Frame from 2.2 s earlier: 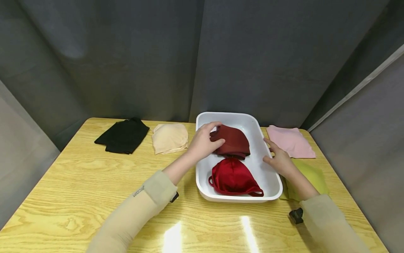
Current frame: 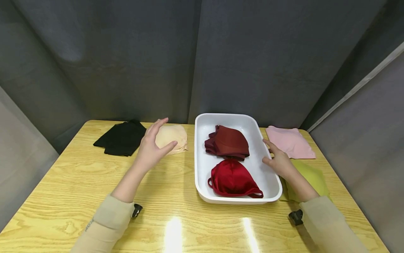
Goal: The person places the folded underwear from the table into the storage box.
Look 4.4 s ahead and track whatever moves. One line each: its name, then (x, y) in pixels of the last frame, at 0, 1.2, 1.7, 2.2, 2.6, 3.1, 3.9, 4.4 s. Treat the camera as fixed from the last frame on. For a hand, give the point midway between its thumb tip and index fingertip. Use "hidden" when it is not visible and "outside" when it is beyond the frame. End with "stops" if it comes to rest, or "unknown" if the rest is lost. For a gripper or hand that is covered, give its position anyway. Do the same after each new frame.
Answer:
left hand: (179, 131) (169, 126) (170, 128) (169, 129) (169, 131) (169, 133) stops

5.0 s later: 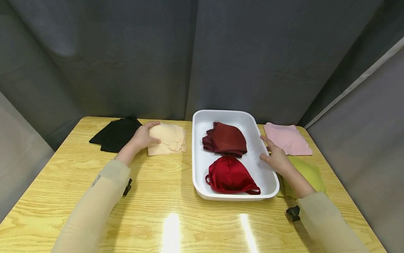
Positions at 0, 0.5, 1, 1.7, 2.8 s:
folded beige bra: (166, 138) (165, 140) (164, 140) (161, 134) (162, 126)
left hand: (167, 132) (169, 133) (168, 134) (166, 128) (165, 119)

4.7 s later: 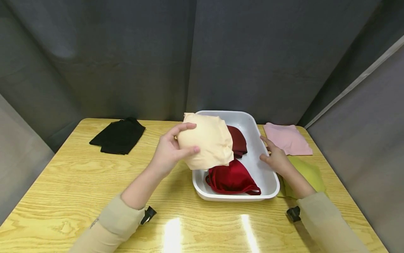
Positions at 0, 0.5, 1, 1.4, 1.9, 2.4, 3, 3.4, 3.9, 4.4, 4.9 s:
folded beige bra: (206, 141) (214, 151) (224, 161) (228, 165) (230, 170) (232, 171) stops
left hand: (203, 137) (213, 147) (224, 157) (231, 161) (233, 162) (233, 163) (233, 167) (231, 168) (230, 167) (226, 163) (221, 157)

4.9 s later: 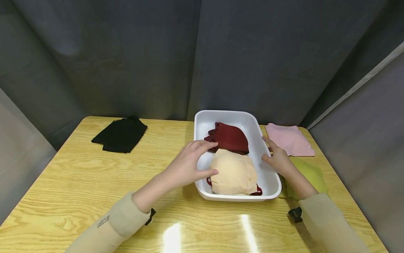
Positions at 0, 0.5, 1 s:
left hand: (223, 157) (217, 153) (206, 146)

